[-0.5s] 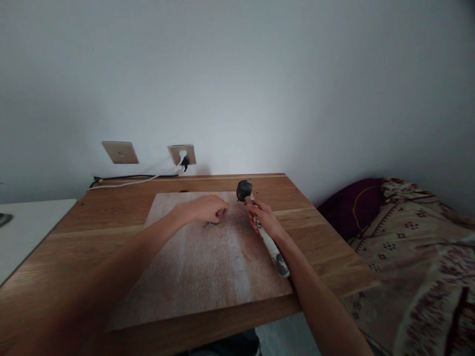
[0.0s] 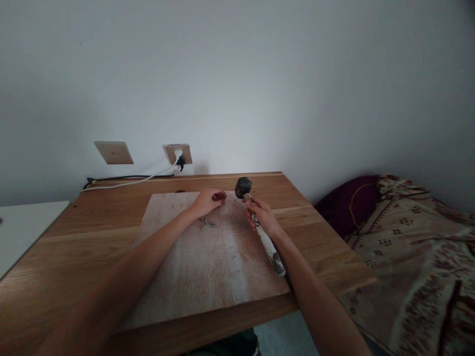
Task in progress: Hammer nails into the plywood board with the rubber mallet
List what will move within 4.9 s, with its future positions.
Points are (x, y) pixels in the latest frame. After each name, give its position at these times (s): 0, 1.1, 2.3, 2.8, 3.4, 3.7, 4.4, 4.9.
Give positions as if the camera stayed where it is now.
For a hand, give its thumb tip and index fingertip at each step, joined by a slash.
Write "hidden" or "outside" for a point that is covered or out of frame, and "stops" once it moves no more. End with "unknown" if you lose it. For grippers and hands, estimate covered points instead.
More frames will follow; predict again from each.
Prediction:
rubber mallet with white handle: (259, 226) (250, 232) (251, 233) (249, 232) (242, 233) stops
left hand: (223, 202)/(226, 201) (223, 204)/(228, 190) (214, 203)/(216, 202) (213, 205)/(216, 202) (210, 205)/(216, 192) (202, 220)/(211, 216) (205, 202)/(208, 201) (205, 206)/(209, 204)
right hand: (244, 203)/(242, 203) (235, 207)/(233, 209) (235, 207)/(233, 209) (232, 206)/(229, 208) (222, 208)/(223, 212) (223, 208)/(221, 211) stops

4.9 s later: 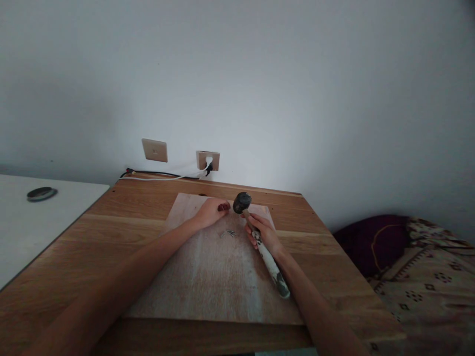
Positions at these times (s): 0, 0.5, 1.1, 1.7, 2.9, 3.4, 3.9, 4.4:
rubber mallet with white handle: (260, 244) (252, 242) (258, 242) (257, 241) (241, 243) (246, 241) (254, 237) (252, 238)
left hand: (225, 213)/(229, 211) (222, 213)/(229, 201) (236, 237)/(242, 238) (216, 210)/(220, 211) (215, 212)/(222, 201) (214, 212)/(221, 202) (233, 240)/(238, 247) (210, 208)/(214, 210)
right hand: (247, 217)/(241, 217) (238, 216)/(236, 220) (247, 214)/(241, 215) (246, 215)/(240, 215) (226, 216)/(226, 219) (234, 214)/(230, 215) (245, 210)/(240, 211) (244, 211)/(238, 211)

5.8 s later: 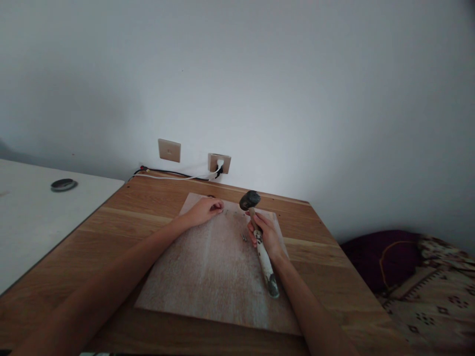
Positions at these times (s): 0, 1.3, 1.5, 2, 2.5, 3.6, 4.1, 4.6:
rubber mallet with white handle: (260, 243) (242, 240) (241, 242) (239, 244) (239, 244) (261, 231) (260, 232) (255, 234)
left hand: (220, 211)/(222, 212) (218, 212)/(223, 204) (218, 212)/(223, 203) (217, 211)/(224, 201) (216, 211)/(223, 203) (243, 238)/(248, 240) (229, 234)/(229, 239) (211, 207)/(215, 208)
right hand: (252, 215)/(246, 216) (230, 212)/(228, 214) (228, 214)/(227, 216) (226, 217)/(225, 219) (227, 217)/(224, 218) (264, 205)/(259, 206) (262, 206)/(255, 206) (256, 206)/(252, 220)

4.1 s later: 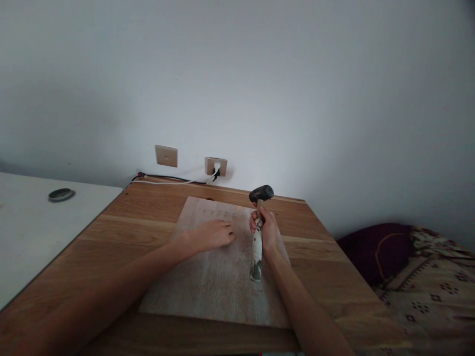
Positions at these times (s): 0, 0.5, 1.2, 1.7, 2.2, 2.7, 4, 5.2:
rubber mallet with white handle: (258, 231) (254, 234) (251, 234) (246, 240) (232, 240) (229, 242) (247, 233) (237, 238)
left hand: (228, 235)/(228, 241) (210, 210)/(213, 211) (212, 210)/(213, 211) (211, 212)/(214, 213) (210, 212)/(215, 203) (209, 213)/(215, 202) (227, 232)/(232, 233) (204, 211)/(208, 205)
right hand: (259, 206)/(253, 207) (253, 207)/(250, 220) (248, 209)/(246, 217) (235, 214)/(232, 215) (219, 213)/(217, 215) (216, 215)/(216, 220) (243, 206)/(239, 208) (224, 211)/(220, 213)

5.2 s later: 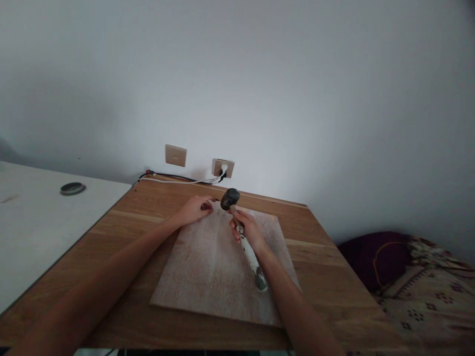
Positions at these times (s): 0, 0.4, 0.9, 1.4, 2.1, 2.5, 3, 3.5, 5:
rubber mallet with white handle: (243, 238) (229, 239) (227, 241) (243, 236) (254, 258) (259, 268) (251, 254) stops
plywood board: (229, 256) (229, 256) (229, 256) (229, 256) (229, 256) (229, 256) (229, 256) (252, 255) (241, 255)
left hand: (211, 211)/(215, 205) (210, 211)/(214, 201) (210, 211)/(213, 202) (209, 200)/(210, 192) (214, 275)/(220, 260) (246, 305)/(252, 287) (205, 279)/(210, 265) (206, 274)/(204, 254) (191, 288)/(195, 283)
right hand: (233, 211)/(228, 213) (217, 211)/(217, 216) (215, 213)/(216, 219) (243, 212)/(240, 212) (268, 239)/(261, 245) (265, 246)/(260, 246) (272, 297)/(264, 280) (287, 287)/(283, 274) (297, 285)/(292, 270)

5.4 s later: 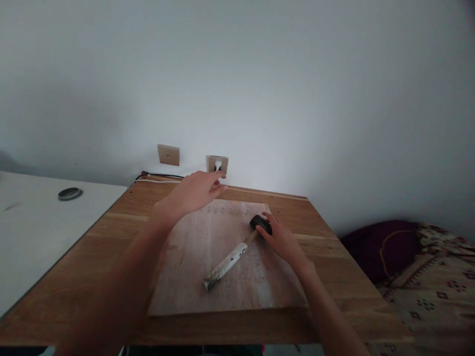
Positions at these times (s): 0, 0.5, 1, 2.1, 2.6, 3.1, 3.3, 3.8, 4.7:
right hand: (259, 226)/(261, 214) (263, 207)/(264, 198) (253, 194)/(255, 186) (248, 202)/(251, 195) (247, 203)/(249, 196) (244, 207)/(246, 200) (247, 209)/(243, 202) (238, 211)/(239, 210) (221, 193)/(219, 193)

